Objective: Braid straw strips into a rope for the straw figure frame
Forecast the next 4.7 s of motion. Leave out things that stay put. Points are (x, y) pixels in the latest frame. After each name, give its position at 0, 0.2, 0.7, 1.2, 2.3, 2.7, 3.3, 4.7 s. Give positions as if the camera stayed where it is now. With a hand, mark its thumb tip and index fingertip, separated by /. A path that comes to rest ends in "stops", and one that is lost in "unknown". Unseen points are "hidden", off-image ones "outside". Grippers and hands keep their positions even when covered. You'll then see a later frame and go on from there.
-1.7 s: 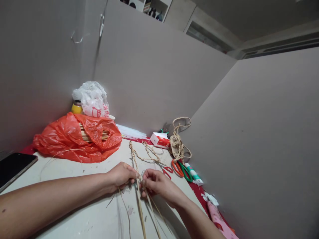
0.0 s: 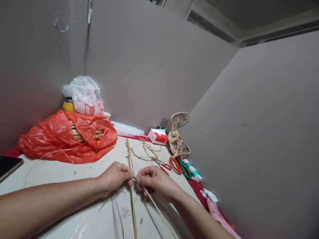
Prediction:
left hand: (134, 176)/(133, 183) (135, 176)/(133, 183) (136, 175)/(133, 181) (137, 175)/(134, 177) (139, 174)/(140, 177) (134, 175)/(135, 182) (136, 188)/(138, 177) (133, 182)/(129, 185)
right hand: (136, 180)/(139, 182) (137, 182)/(141, 187) (133, 181)/(131, 193) (129, 183)/(129, 191) (134, 172)/(136, 180) (134, 175)/(131, 178) (132, 178)/(133, 185) (136, 184)/(139, 194)

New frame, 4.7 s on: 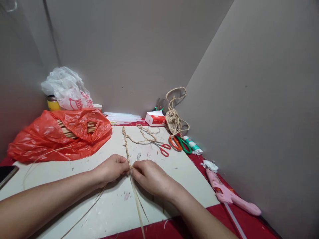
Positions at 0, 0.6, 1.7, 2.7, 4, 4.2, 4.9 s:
left hand: (130, 169)/(126, 172) (134, 168)/(127, 172) (130, 169)/(126, 177) (135, 167)/(135, 172) (135, 171)/(129, 177) (137, 169)/(129, 174) (132, 171)/(124, 180)
right hand: (134, 170)/(137, 178) (130, 185)/(130, 196) (133, 169)/(133, 177) (134, 168)/(134, 174) (134, 189)/(140, 199) (137, 168)/(145, 181) (136, 171)/(137, 177)

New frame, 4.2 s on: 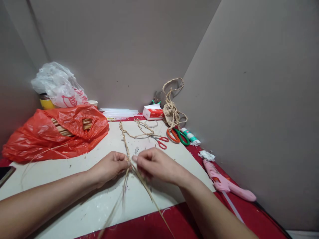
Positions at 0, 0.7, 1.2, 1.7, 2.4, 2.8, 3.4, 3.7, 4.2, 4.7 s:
left hand: (133, 164)/(126, 169) (128, 166)/(121, 175) (130, 203)/(126, 206) (132, 163)/(131, 170) (129, 165)/(127, 173) (131, 165)/(123, 171) (136, 166)/(132, 172) (134, 167)/(132, 172) (127, 164)/(124, 174) (125, 215)/(121, 209)
right hand: (133, 162)/(142, 174) (133, 166)/(135, 171) (127, 167)/(129, 174) (131, 164)/(133, 169) (136, 168)/(140, 175) (129, 177)/(131, 187) (129, 160)/(134, 173) (129, 163)/(136, 175) (130, 164)/(130, 170) (125, 168)/(123, 170)

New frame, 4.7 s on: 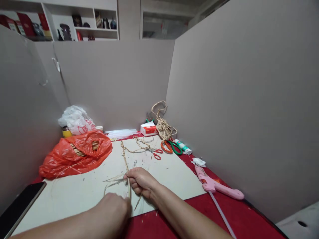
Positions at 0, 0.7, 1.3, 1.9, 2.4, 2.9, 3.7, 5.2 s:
braided straw rope with loose strands: (126, 161) (126, 161) (126, 162) (126, 162) (127, 160) (127, 163) (127, 164) (126, 169)
left hand: (128, 214)/(125, 212) (126, 178)/(128, 183) (129, 178)/(125, 183) (131, 177)/(127, 182) (132, 173)/(127, 178) (129, 178)/(128, 186) (126, 173)/(127, 176) (129, 180)/(128, 186)
right hand: (127, 177)/(125, 178) (130, 179)/(129, 184) (133, 177)/(134, 184) (128, 191)/(131, 199) (129, 174)/(133, 183) (133, 179)/(132, 185) (130, 177)/(131, 181) (132, 181)/(136, 190)

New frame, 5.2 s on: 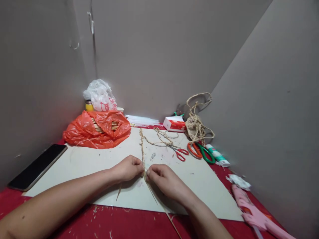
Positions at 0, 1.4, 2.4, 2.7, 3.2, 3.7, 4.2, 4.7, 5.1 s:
braided straw rope with loose strands: (143, 157) (142, 149) (138, 132) (144, 125) (148, 124) (146, 130) (146, 129) (145, 126) (146, 126)
left hand: (145, 169)/(142, 174) (140, 169)/(140, 172) (142, 147)/(136, 155) (143, 124)/(140, 129) (146, 126)/(146, 130) (146, 132)/(149, 134) (146, 128)/(148, 133) (145, 127)/(147, 130) (146, 126)/(148, 129)
right hand: (148, 171)/(152, 181) (143, 128)/(145, 133) (145, 117)/(145, 119) (146, 116)/(147, 119) (147, 119)/(149, 117) (147, 127)/(144, 127) (146, 125)/(147, 122) (146, 122)/(147, 122) (145, 125)/(146, 123)

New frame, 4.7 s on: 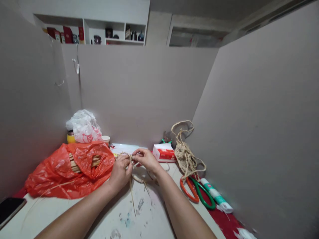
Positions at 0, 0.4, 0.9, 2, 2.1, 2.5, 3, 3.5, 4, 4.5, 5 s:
braided straw rope with loose strands: (131, 161) (132, 161) (130, 163) (132, 160) (134, 160) (135, 156) (141, 149) (137, 162) (135, 163) (133, 158) (134, 157)
left hand: (131, 163)/(134, 167) (132, 162)/(134, 166) (130, 161)/(131, 166) (129, 158)/(126, 165) (129, 157)/(125, 164) (123, 155)/(121, 158) (121, 153)/(123, 151) (128, 159)/(128, 162) (135, 163)/(135, 167) (133, 158)/(134, 161) (132, 162)/(133, 169)
right hand: (131, 158)/(133, 156) (131, 160)/(133, 157) (132, 160)/(132, 158) (140, 155)/(141, 156) (142, 154)/(143, 155) (153, 149)/(154, 145) (174, 138)/(172, 140) (141, 154)/(137, 146) (137, 156)/(137, 156) (136, 154)/(138, 156) (135, 152)/(137, 154)

